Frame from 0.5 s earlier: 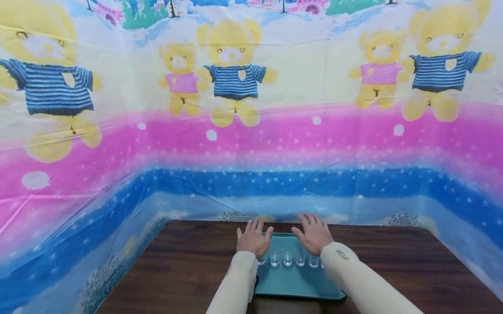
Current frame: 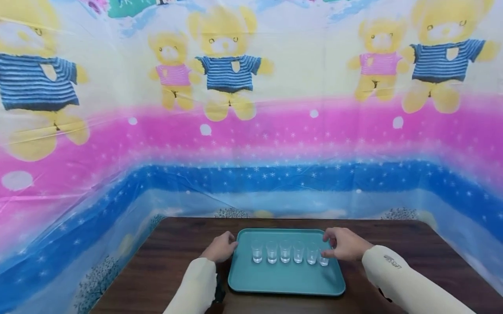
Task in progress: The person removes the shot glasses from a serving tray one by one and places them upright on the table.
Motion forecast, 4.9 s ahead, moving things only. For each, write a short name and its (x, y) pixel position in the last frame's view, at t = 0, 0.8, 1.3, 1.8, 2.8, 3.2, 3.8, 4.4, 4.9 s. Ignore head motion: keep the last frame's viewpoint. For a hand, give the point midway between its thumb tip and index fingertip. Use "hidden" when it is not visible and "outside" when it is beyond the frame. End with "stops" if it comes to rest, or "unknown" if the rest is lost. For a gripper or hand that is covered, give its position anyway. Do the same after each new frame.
clear shot glass: (324, 256) (335, 223) (337, 230) stops
clear shot glass: (312, 255) (312, 255) (312, 255) (312, 255) (312, 255) (312, 255) (316, 247) (340, 236) (344, 241)
left hand: (234, 237) (233, 247) stops
right hand: (313, 243) (327, 219) (330, 224) (330, 226) (306, 233) (304, 242) (310, 236) (332, 229) (336, 233)

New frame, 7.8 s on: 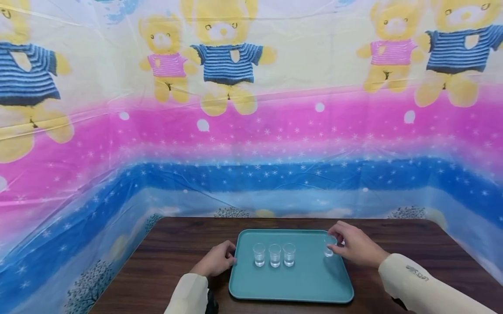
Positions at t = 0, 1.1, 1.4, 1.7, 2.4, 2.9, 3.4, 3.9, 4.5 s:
clear shot glass: (329, 247) (357, 252) stops
clear shot glass: (289, 255) (289, 255) (289, 255) (289, 255) (289, 255) (289, 255) (289, 255) (292, 256) (309, 258)
right hand: (319, 239) (344, 242) (343, 240) (338, 237) (314, 238) (292, 242) (283, 246) (285, 247) (302, 248)

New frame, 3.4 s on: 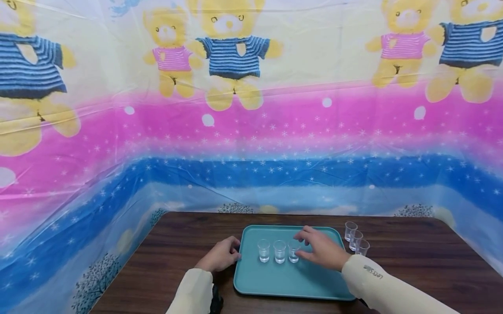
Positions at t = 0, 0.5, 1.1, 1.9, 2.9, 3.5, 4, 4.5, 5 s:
clear shot glass: (293, 251) (297, 253) (315, 255) (356, 257) (375, 264) (370, 260) stops
right hand: (287, 242) (290, 244) (307, 245) (345, 248) (359, 253) (353, 247) (327, 237) (306, 234) (284, 238)

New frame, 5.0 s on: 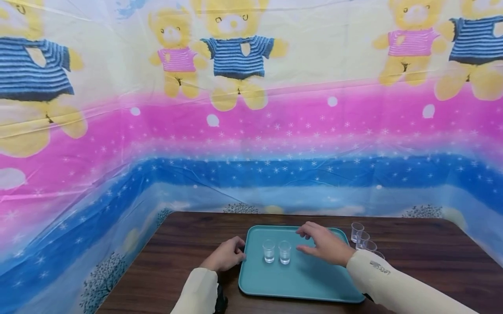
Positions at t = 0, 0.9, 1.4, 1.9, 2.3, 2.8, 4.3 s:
clear shot glass: (284, 252) (292, 254) (319, 256) (341, 259) (360, 263) (374, 270) (383, 274)
right hand: (289, 238) (280, 243) (305, 244) (326, 246) (345, 252) (357, 255) (350, 247)

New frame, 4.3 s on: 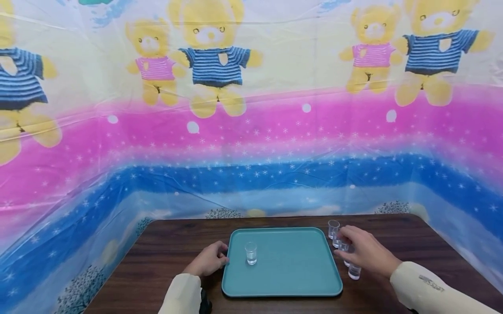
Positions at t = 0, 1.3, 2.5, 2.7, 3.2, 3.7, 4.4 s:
clear shot glass: (251, 254) (251, 254) (276, 255) (294, 257) (314, 261) (344, 266) (362, 282)
right hand: (326, 243) (259, 242) (266, 245) (282, 247) (303, 251) (332, 257) (341, 252)

